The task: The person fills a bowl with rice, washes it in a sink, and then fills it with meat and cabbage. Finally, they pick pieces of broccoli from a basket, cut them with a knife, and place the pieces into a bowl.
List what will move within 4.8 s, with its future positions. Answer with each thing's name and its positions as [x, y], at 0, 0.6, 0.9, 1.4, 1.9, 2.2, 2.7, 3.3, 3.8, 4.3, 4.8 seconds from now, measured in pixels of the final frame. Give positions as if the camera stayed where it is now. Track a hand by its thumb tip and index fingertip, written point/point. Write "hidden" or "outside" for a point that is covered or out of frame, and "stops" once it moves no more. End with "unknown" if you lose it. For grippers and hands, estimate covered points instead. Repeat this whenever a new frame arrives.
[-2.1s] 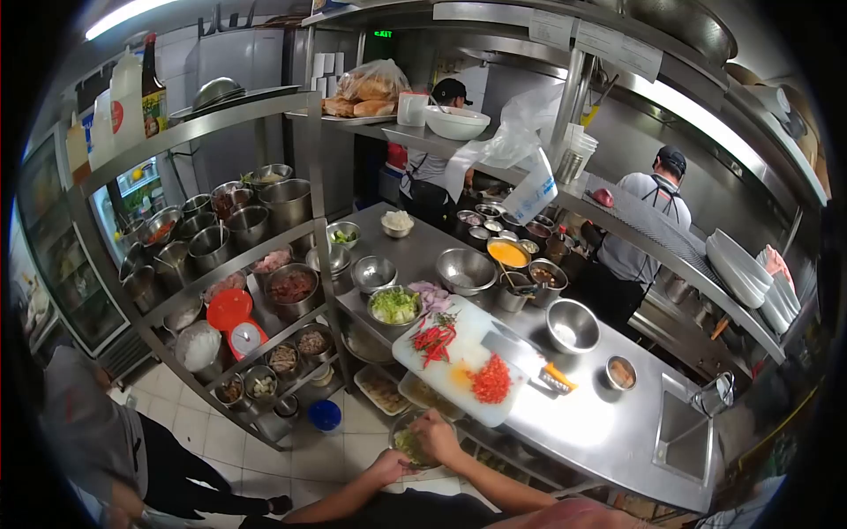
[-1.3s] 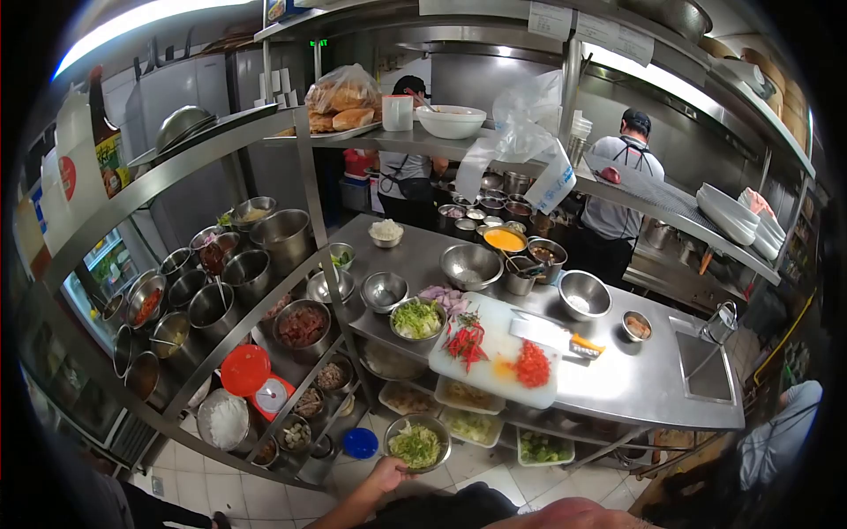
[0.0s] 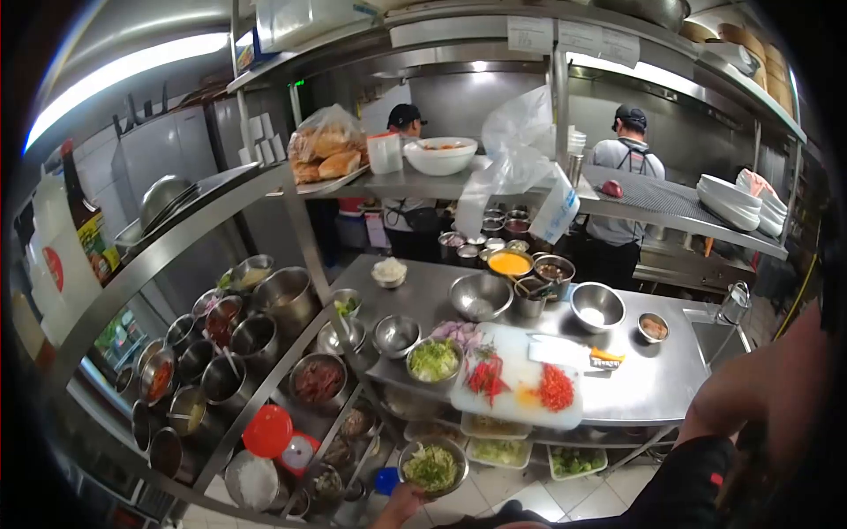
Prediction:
small steel bowl of shredded cabbage and scallions: [433, 467] [448, 409] [422, 345] [410, 292] [409, 287] [409, 287] [409, 287] [409, 287] [408, 286] [424, 302] [552, 390]
empty steel bowl: [396, 335] [396, 335] [396, 335] [396, 335] [396, 335] [396, 335] [396, 335] [348, 305] [397, 335] stops
left hand: [421, 486]/[426, 478] [437, 434]/[440, 422] [410, 363]/[410, 356] [402, 296]/[403, 294] [396, 301]/[398, 302] [406, 403]/[403, 404] [414, 525]/outside [381, 397]/[377, 391] [388, 348]/[396, 346] [396, 284]/[391, 275] [389, 280]/[391, 278]
right hand: [762, 387]/[793, 320] [703, 302]/[716, 256] [676, 289]/[685, 249] [556, 304]/[563, 297] [465, 306]/[462, 300] [359, 312]/[360, 308] [355, 311]/[356, 312] [368, 296]/[370, 296] [409, 288]/[414, 277] [440, 301]/[444, 302] [554, 406]/[562, 400]

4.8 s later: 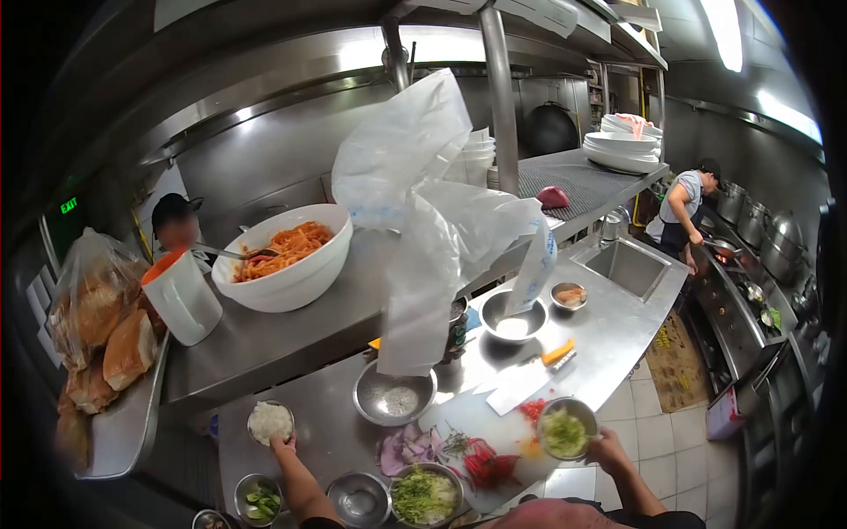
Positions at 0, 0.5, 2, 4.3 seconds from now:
small steel bowl of shredded cabbage and scallions: [566, 428] [632, 346] [617, 307] [617, 307]
steel bowl of white rice: [271, 422] [292, 401] [608, 333] [608, 333]
left hand: [275, 428]/[273, 422] [297, 415]/[295, 408] [624, 352]/[621, 353] outside
right hand: [586, 439]/[583, 427] [642, 357]/[640, 353] [661, 339]/[652, 330] [318, 495]/[304, 485]

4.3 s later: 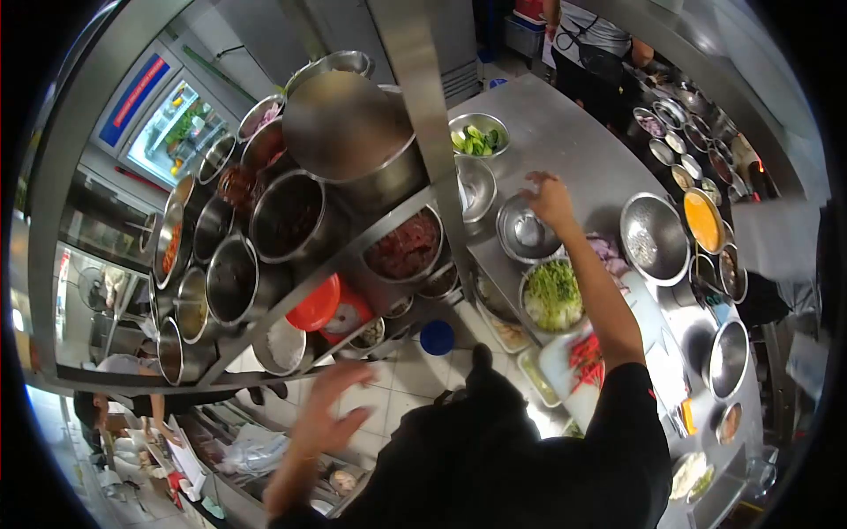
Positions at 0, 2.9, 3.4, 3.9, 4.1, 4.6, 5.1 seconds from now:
steel mixing bowl: [470, 189] [475, 193] [497, 403] [489, 458] [522, 460] [551, 439] [553, 445]
left hand: [365, 412]/[363, 388] [413, 414]/[417, 411] [443, 445]/[469, 420] [479, 471]/[479, 462] [515, 471]/[511, 460] [540, 449]/[538, 435] [543, 460]/[543, 447]
right hand: [528, 187]/[532, 171] [486, 189]/[482, 188] [508, 442]/[507, 439] [549, 466]/[552, 457] [591, 451]/[596, 439] [610, 430]/[612, 426] [613, 434]/[621, 430]

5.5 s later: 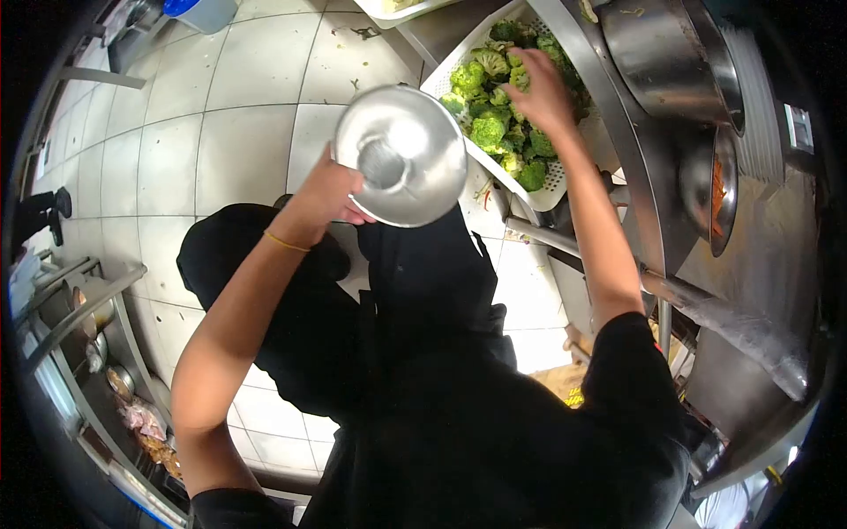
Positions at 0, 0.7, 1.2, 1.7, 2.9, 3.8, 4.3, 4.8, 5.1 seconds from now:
steel mixing bowl: [400, 156] [383, 149] [391, 156] [383, 170] [494, 81] hidden hidden hidden hidden
small broccoli floret: hidden [499, 61] [780, 426] stops
left hand: [365, 177]/[367, 158] [365, 176]/[354, 151] [377, 176]/[358, 155] [370, 190]/[347, 168] [460, 59]/[454, 45] unknown
right hand: [504, 81]/[513, 45] [511, 56]/[500, 48] [506, 56]/[503, 52] [472, 130]/[460, 103] [568, 167]/[586, 147] unknown

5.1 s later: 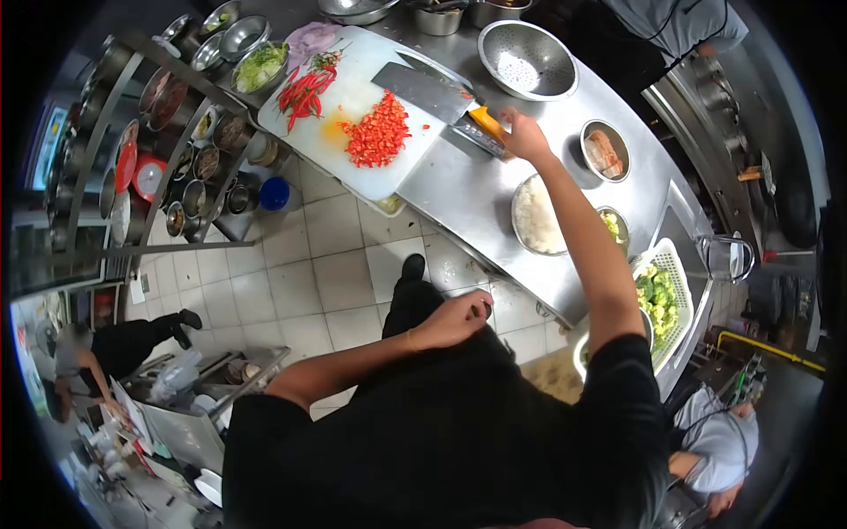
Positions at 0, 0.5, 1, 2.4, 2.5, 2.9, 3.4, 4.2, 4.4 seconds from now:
steel mixing bowl: [642, 331] [642, 331] [642, 331] [564, 326] [560, 315] [594, 301] [669, 352] stops
chef's knife with orange handle: [463, 99] [479, 90] [681, 269] [662, 345] [651, 355] [661, 385] [661, 371] [636, 371] [637, 367]
pale-stemmed broccoli floret: hidden hidden hidden hidden hidden hidden [633, 346] [655, 365] [652, 361]
left hand: [483, 318]/[491, 304] [471, 294]/[484, 282] [586, 327]/[600, 326] [507, 308]/[515, 298] [505, 301]/[509, 297] [537, 285]/[534, 287] [624, 351]/[631, 345] [652, 363]/[654, 357] [649, 360]/[649, 355]
right hand: [502, 129]/[502, 110] [507, 116]/[506, 108] [663, 350]/[695, 324] [639, 405]/[653, 390] [633, 409]/[644, 396] [639, 426]/[650, 415] [647, 414]/[655, 400] [651, 397]/[662, 379] [652, 396]/[663, 377]

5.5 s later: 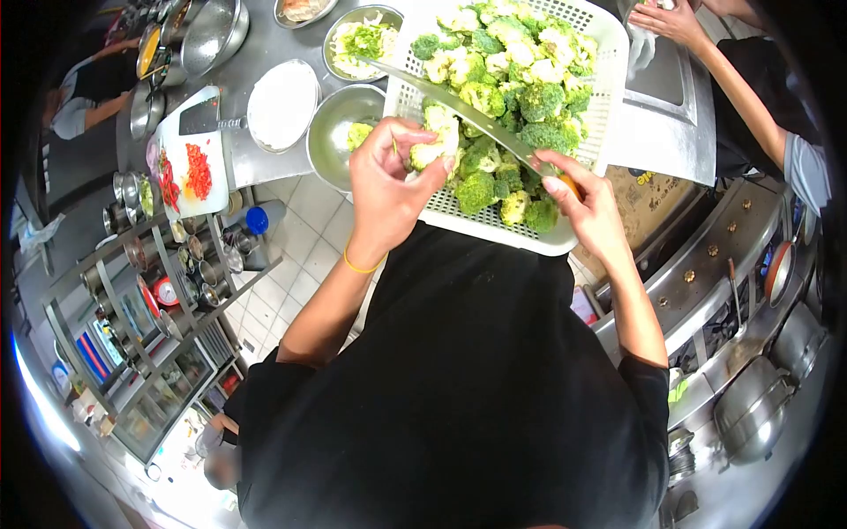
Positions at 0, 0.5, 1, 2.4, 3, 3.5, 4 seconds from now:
chef's knife with orange handle: [483, 123] [388, 171] [398, 167] [565, 87] [422, 124] [441, 111] [546, 100]
pale-stemmed broccoli floret: [434, 140] [440, 130] [431, 133] [337, 150] stops
large broccoli floret: hidden hidden hidden [504, 104] [421, 118] [437, 107] [458, 81]
left hand: [450, 153]/[432, 132] [418, 143]/[426, 106] [424, 151]/[405, 119] [505, 121]/[500, 76] [453, 138]/[433, 100] [445, 124]/[431, 85] [447, 117]/[426, 78]
right hand: [544, 183]/[541, 152] [478, 217]/[485, 165] [494, 215]/[491, 171] [605, 182]/[603, 154] [511, 181]/[513, 138] [533, 187]/[534, 149] [585, 184]/[577, 156]

